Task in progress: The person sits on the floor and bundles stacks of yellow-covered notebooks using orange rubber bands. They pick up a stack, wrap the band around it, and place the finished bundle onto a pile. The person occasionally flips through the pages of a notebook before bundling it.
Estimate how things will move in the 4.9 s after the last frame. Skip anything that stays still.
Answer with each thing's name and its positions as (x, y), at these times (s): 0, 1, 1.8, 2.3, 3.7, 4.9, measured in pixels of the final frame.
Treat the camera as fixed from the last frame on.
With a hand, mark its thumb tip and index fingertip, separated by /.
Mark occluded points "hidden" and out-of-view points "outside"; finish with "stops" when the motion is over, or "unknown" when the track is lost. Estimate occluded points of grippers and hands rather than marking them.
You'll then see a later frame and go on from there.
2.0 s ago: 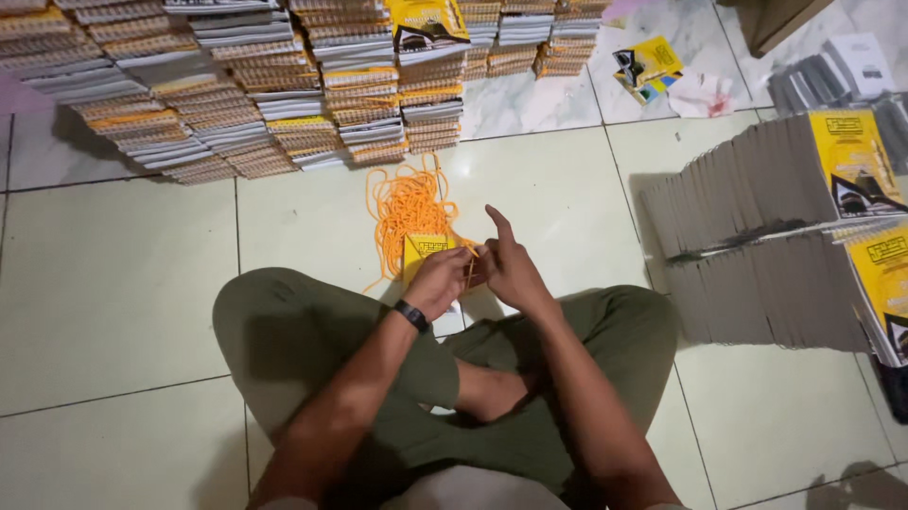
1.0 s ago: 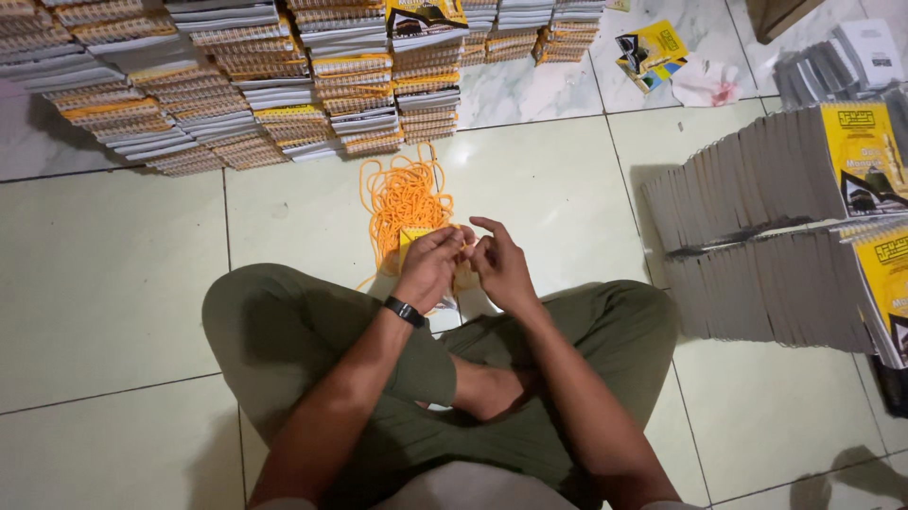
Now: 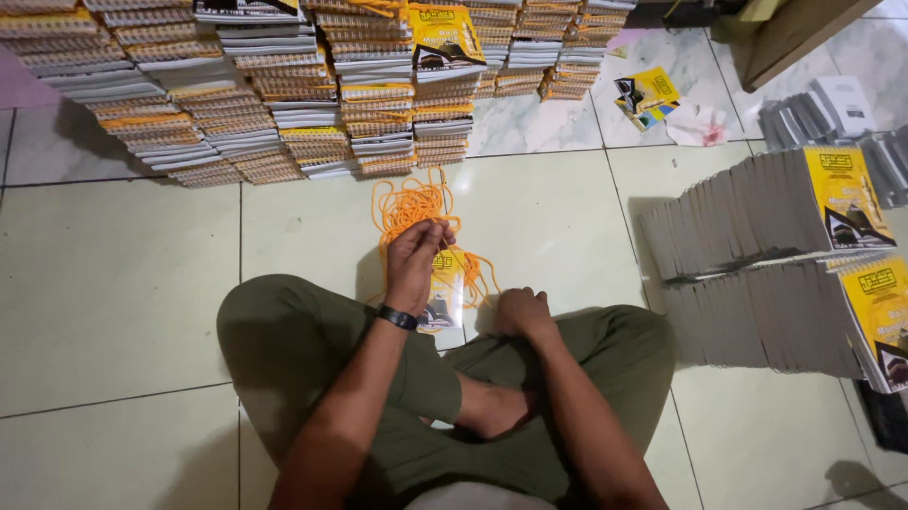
orange cord: (465, 266) (475, 272) (484, 267) (486, 270) (474, 276) (480, 266)
left hand: (441, 230)/(448, 227) (436, 227)/(441, 220) (487, 288)/(486, 291) (496, 290)/(495, 294) (475, 295)/(471, 293) (477, 274)/(475, 269)
right hand: (500, 327)/(509, 320) (493, 335)/(513, 317) (489, 288)/(485, 269) (490, 288)/(492, 283) (474, 283)/(477, 285) (478, 273)/(478, 272)

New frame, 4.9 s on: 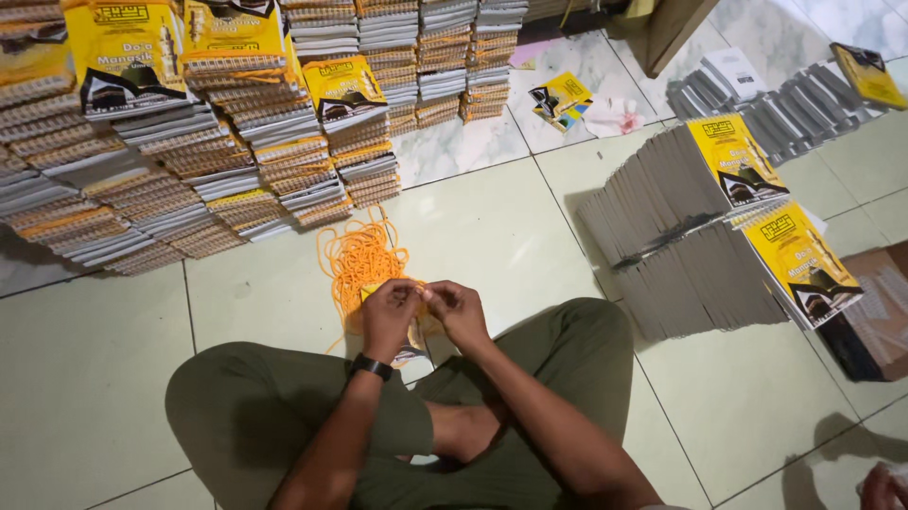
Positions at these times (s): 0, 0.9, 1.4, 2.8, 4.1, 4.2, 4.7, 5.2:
orange cord: (423, 290) (425, 293) (422, 295) (429, 306) (432, 307) (431, 308) (428, 307) (420, 288)
left hand: (421, 299)/(419, 295) (424, 306)/(419, 307) (421, 302)/(411, 305) (427, 312)/(422, 310) (426, 312)/(424, 308) (430, 316)/(426, 310) (430, 321)/(425, 317) (415, 287)/(414, 282)
right hand: (422, 298)/(422, 297) (429, 310)/(427, 304) (422, 306)/(425, 301) (438, 300)/(434, 296) (434, 307)/(432, 306) (438, 299)/(437, 300) (437, 300)/(439, 304) (429, 287)/(428, 276)

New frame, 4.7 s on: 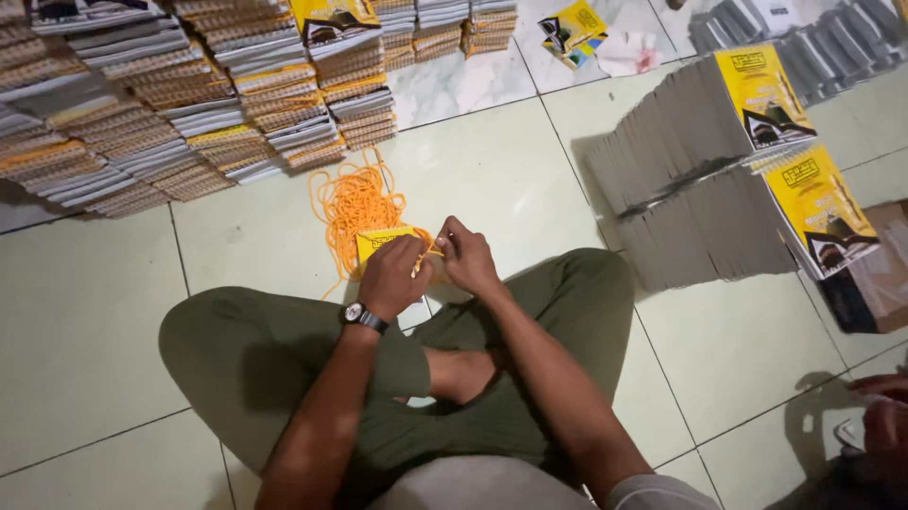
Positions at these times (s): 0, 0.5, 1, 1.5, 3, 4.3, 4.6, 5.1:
yellow spiral notebook: (387, 258) (387, 258) (387, 276) (377, 234) (383, 279) (433, 263) (430, 269) (430, 272)
orange cord: (428, 252) (420, 231) (409, 194) (495, 183) (449, 231) (421, 224) (423, 231) (426, 236)
left hand: (430, 266)/(425, 263) (416, 231)/(414, 225) (399, 245)/(368, 208) (371, 218)/(370, 217) (388, 244)/(382, 244) (425, 246)/(428, 228) (430, 255)/(419, 220) (429, 240)/(431, 237)
right hand: (438, 246)/(440, 250) (430, 231)/(429, 220) (443, 137)/(431, 146) (707, 114)/(704, 148) (548, 225)/(535, 225) (428, 236)/(433, 232) stops

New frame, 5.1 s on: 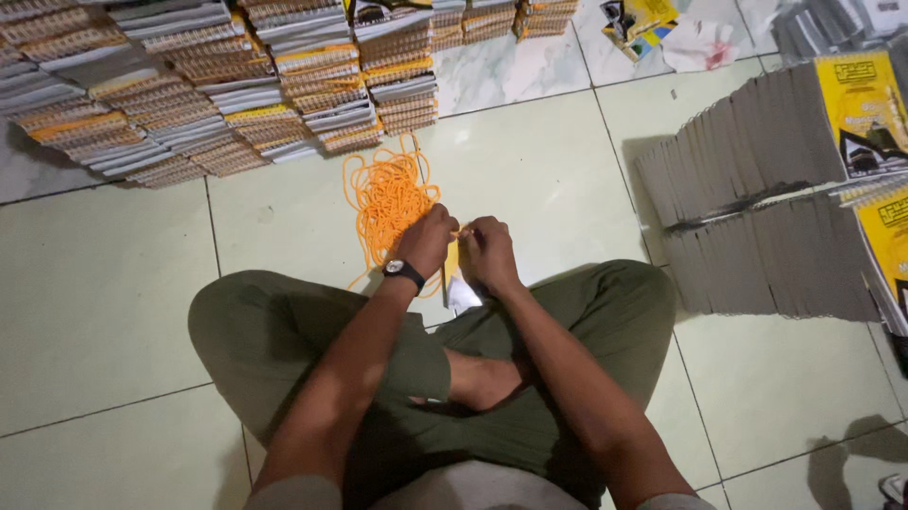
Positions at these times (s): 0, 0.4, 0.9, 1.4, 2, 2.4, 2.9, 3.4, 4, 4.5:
yellow spiral notebook: (461, 272) (464, 277) (464, 279) (460, 280) (459, 219) (462, 186) outside stops
orange cord: (460, 234) (464, 235) (465, 238) (458, 242) (425, 192) (421, 154) hidden hidden hidden hidden
left hand: (463, 238)/(465, 234) (455, 252)/(458, 241) (447, 259)/(453, 254) (459, 247)/(458, 250) (421, 205)/(405, 180) (391, 179)/(401, 165) (385, 176)/(382, 170) (400, 210)/(391, 199) (424, 256)/(413, 222) (436, 266)/(430, 239)
right hand: (464, 234)/(466, 231) (464, 235)/(464, 234) (457, 255)/(461, 240) (456, 251)/(458, 245) (479, 233)/(487, 228) (509, 198)/(511, 180) outside (430, 91)/(443, 85) (427, 271)/(429, 254) (451, 292)/(456, 262)

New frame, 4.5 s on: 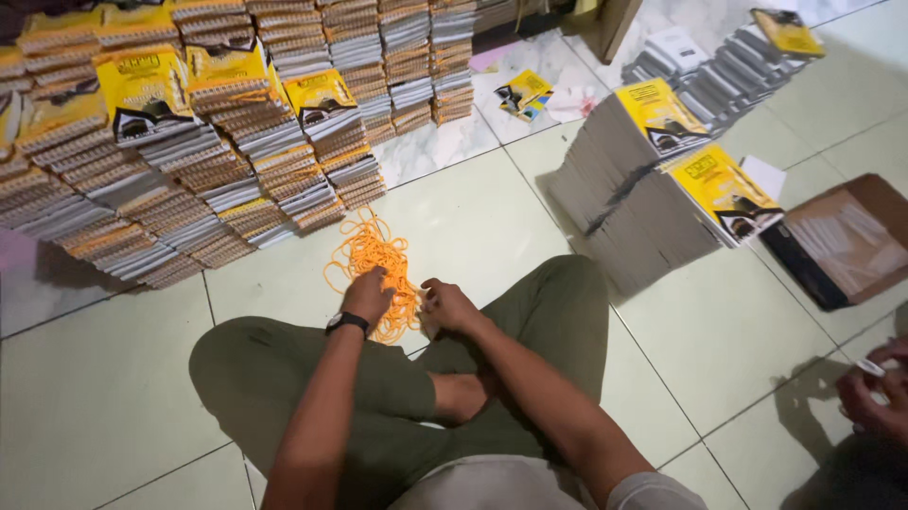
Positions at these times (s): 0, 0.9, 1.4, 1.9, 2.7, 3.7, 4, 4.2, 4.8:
yellow spiral notebook: (725, 193) (725, 193) (725, 193) (725, 193) (696, 209) (580, 152) (553, 145) (548, 148) (539, 125)
tall stack of yellow notebooks: (667, 227) (667, 227) (663, 231) (657, 241) (649, 244) (551, 188) (527, 177) (524, 179) (524, 160)
left hand: (399, 294)/(391, 275) (582, 220)/(580, 207) (591, 235)/(587, 234) (583, 246)/(589, 230) (572, 249)/(564, 259) (487, 213)/(496, 222) (474, 188)/(481, 198) (478, 186)/(479, 190) (517, 167)/(509, 152)
right hand: (415, 311)/(415, 288) (652, 282)/(671, 267) (648, 258)/(644, 247) (634, 265)/(641, 254) (632, 292)/(636, 288) (567, 230)/(553, 230) (554, 209)/(536, 212) (551, 207)/(540, 214) (557, 164)/(547, 148)

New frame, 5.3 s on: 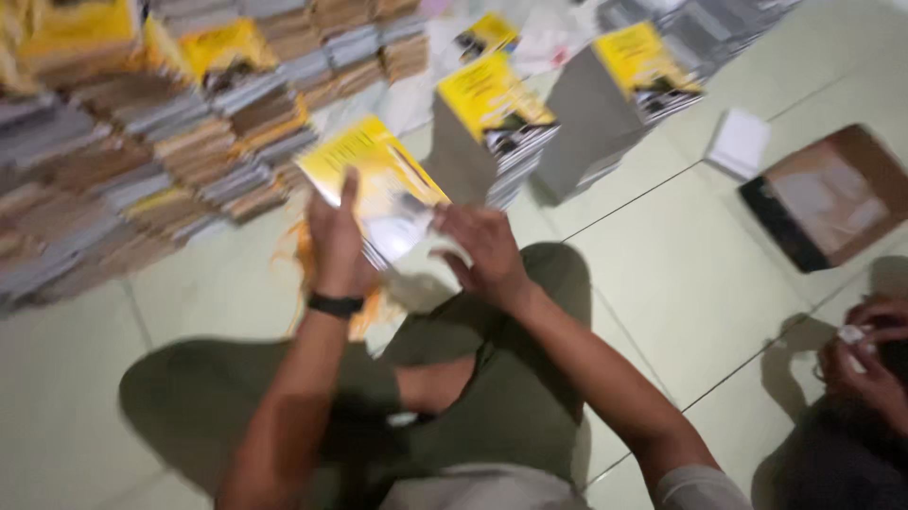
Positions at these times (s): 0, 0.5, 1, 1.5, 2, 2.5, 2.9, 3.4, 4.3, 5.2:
yellow spiral notebook: (373, 188) (275, 257) (295, 252) (241, 273) outside outside (326, 276) (259, 285) (321, 329) (367, 307)
orange cord: hidden hidden (363, 270) (357, 244) (342, 234) (272, 180) (387, 260) (361, 226) (369, 284) (415, 229)
left hand: (364, 162)/(353, 163) (257, 247)/(263, 245) (274, 240)/(282, 237) (222, 253)/(243, 245) outside outside (306, 231)/(343, 215) (233, 241)/(272, 220) (305, 290)/(338, 272) (343, 279)/(365, 259)
right hand: (438, 255)/(434, 227) (384, 316)/(387, 304) (372, 271)/(368, 272) (386, 255)/(382, 255) (424, 277)/(427, 279) (450, 270)/(447, 267) (346, 225)/(334, 202) (417, 248)/(416, 245) (361, 250)/(349, 245) (455, 244)/(451, 241)

